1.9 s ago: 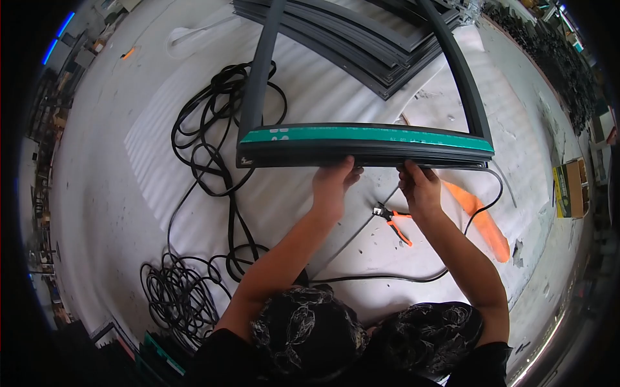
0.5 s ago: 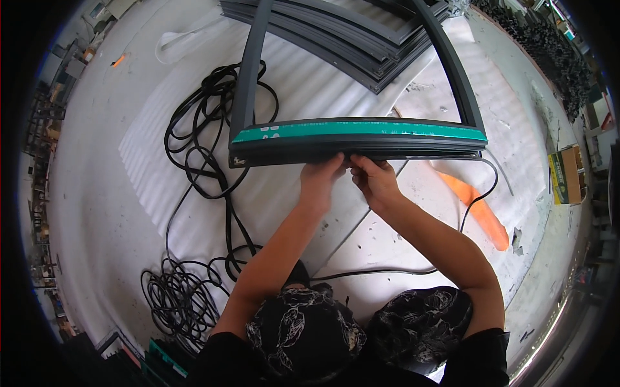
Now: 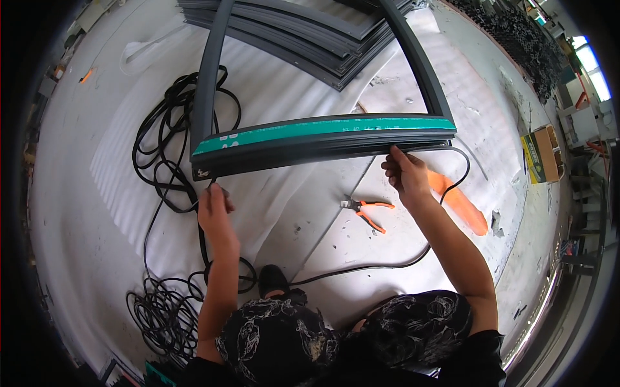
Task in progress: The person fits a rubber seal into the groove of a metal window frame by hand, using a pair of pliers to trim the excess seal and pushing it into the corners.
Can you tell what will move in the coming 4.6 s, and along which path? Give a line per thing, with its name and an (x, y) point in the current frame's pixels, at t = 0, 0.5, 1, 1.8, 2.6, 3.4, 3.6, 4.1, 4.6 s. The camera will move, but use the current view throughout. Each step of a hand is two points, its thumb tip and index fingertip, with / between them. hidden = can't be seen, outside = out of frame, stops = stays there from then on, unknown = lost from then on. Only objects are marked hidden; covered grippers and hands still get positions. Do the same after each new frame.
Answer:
dark metal window frame with green tape: (325, 131) (329, 130) (305, 143) (189, 136) (198, 136) stops
long black rubber seal strip: (426, 250) (424, 260) (430, 260) (430, 260) (327, 193) (320, 170) (321, 177) (322, 176) (317, 192)
left hand: (217, 186)/(223, 192) (332, 142)/(304, 125) (301, 135)/(275, 136) (225, 166)/(230, 163) (239, 163)/(250, 164) (259, 167)/(266, 167) (268, 166)/(274, 165) (276, 169)/(281, 170) (250, 167)/(274, 168)
right hand: (395, 146)/(390, 158) (383, 148)/(379, 154) (417, 133)/(426, 122) (256, 162)/(249, 128) (324, 206)/(324, 182) (334, 172)/(326, 165) (333, 177)/(324, 170) (330, 176)/(323, 167) (322, 204)/(318, 192)

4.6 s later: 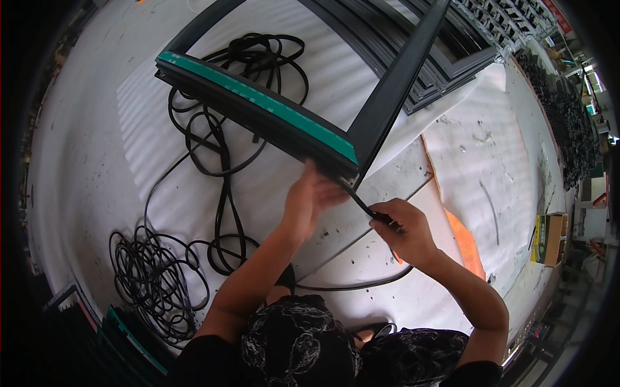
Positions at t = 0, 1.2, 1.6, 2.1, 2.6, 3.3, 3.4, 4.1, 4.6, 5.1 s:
orange-handled pliers: (397, 255) (390, 238) (393, 269) (372, 220) (373, 219) (367, 218) (366, 219) (360, 214) (408, 211) (399, 209)
long black rubber seal strip: (366, 209) (366, 223) (361, 229) (344, 201) (352, 199) (355, 199) (355, 200) (355, 199) (381, 219) (375, 214)
left hand: (316, 162)/(339, 173) (353, 200)/(366, 206) (345, 203)/(352, 211) (337, 209)/(334, 207) (340, 211)/(337, 212) (341, 214)/(339, 210) (341, 214)/(339, 210) (338, 218)/(340, 212) (357, 204)/(365, 205) (358, 199)/(359, 201)
right hand: (375, 226)/(376, 213) (391, 252)/(399, 229) (410, 281)/(407, 271) (388, 242)/(379, 219) (394, 242)/(387, 223) (393, 241)/(384, 219) (392, 242)/(383, 218) (394, 232)/(387, 215) (422, 224)/(424, 212) (382, 220)/(388, 202)

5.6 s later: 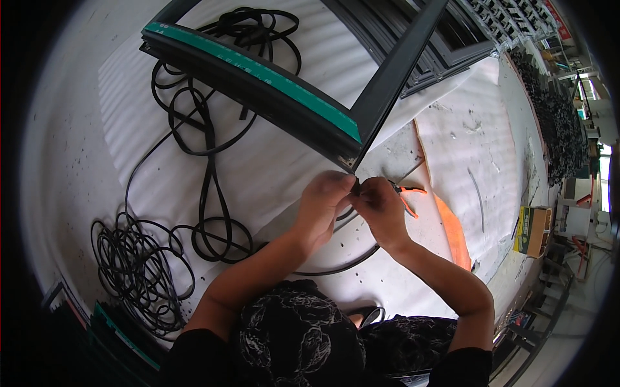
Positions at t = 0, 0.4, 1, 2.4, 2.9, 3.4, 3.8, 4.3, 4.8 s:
dark metal window frame with green tape: (262, 75) (262, 76) (262, 77) (258, 80) (260, 79) (255, 78) (254, 78) (251, 77) (244, 84)
long black rubber seal strip: (355, 192) (368, 177) (371, 173) (378, 181) (376, 185) (375, 139) (377, 137) (374, 138) (389, 191)
left hand: (350, 178)/(346, 177) (344, 162)/(339, 162) (352, 165)/(345, 166) (360, 158)/(355, 160) (353, 162)/(354, 166) (335, 158)/(336, 163) (338, 156)/(341, 160) (337, 159)/(339, 163) (353, 159)/(355, 162)
right hand: (355, 201)/(361, 190) (377, 186)/(377, 180) (375, 180)/(377, 171) (377, 147)/(376, 136) (365, 156)/(367, 155) (355, 156)/(355, 153) (354, 161)/(354, 155) (356, 163)/(355, 156) (409, 100)/(390, 100)

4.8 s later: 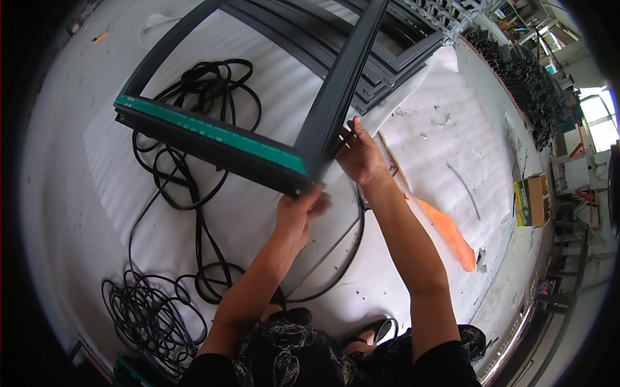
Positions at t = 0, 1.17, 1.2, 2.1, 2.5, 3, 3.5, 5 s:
dark metal window frame with green tape: (213, 137) (241, 178) (242, 177) (248, 188) (251, 173) (251, 173) (251, 173) (258, 168)
long black rubber seal strip: (360, 208) (223, 218) (221, 221) (208, 169) (253, 206) (197, 193) (298, 131) (251, 230)
left hand: (318, 187)/(322, 189) (167, 275)/(171, 273) (168, 273)/(172, 271) (179, 276)/(183, 275) (219, 313)/(207, 317) (239, 267)/(255, 269) (338, 193)/(332, 206) (180, 269)/(181, 262)
right hand: (360, 117)/(344, 122) (280, 135)/(251, 141) (280, 135)/(252, 142) (227, 79)/(233, 46) (305, 63)/(295, 57) (265, 48)/(266, 63) (304, 45)/(299, 50) (288, 202)/(280, 200)

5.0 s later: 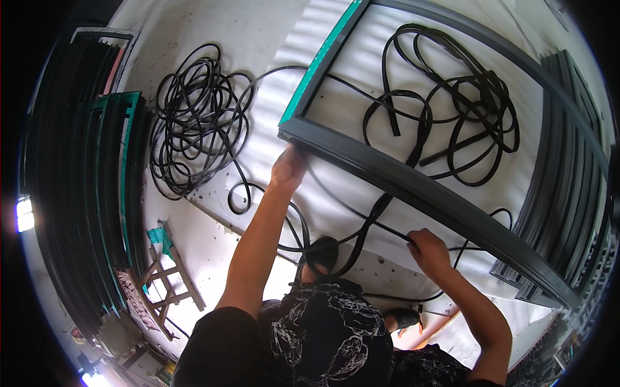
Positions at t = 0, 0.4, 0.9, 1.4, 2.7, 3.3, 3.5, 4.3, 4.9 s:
long black rubber seal strip: (373, 222) (453, 278) (451, 300) (445, 297) (434, 301) stops
left hand: (289, 142)/(298, 141) (288, 136)/(296, 135) (293, 141)/(303, 139) (308, 141)/(314, 142) (354, 167)/(359, 169) (377, 179)/(381, 177) (386, 185)/(389, 183) (414, 202)/(416, 199) (422, 206)/(421, 203)
right hand: (411, 248)/(410, 240) (474, 240)/(478, 239) (493, 257)/(489, 241) (486, 257)/(483, 243) (479, 257)/(479, 241) (477, 257)/(479, 240) stops

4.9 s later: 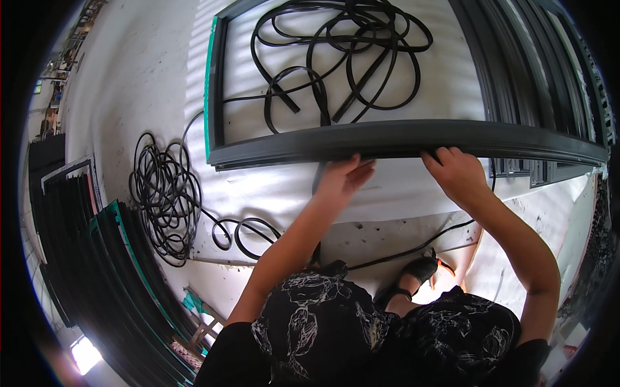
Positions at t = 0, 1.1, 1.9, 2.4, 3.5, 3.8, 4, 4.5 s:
dark metal window frame with green tape: (368, 137) (401, 133) (407, 132) (397, 135) (430, 133) (438, 136) (441, 134) (437, 137)
long black rubber seal strip: (429, 240) (465, 231) (478, 225) (474, 224) (485, 219) (487, 218) stops
left hand: (356, 156)/(358, 153) (419, 168)/(415, 179) (399, 152)/(402, 150) (377, 155)/(378, 152) (462, 155)/(460, 151) (473, 155)/(471, 150) (485, 152)/(484, 147) (475, 157)/(473, 150)
right hand: (439, 170)/(429, 155) (541, 164)/(543, 158) stops

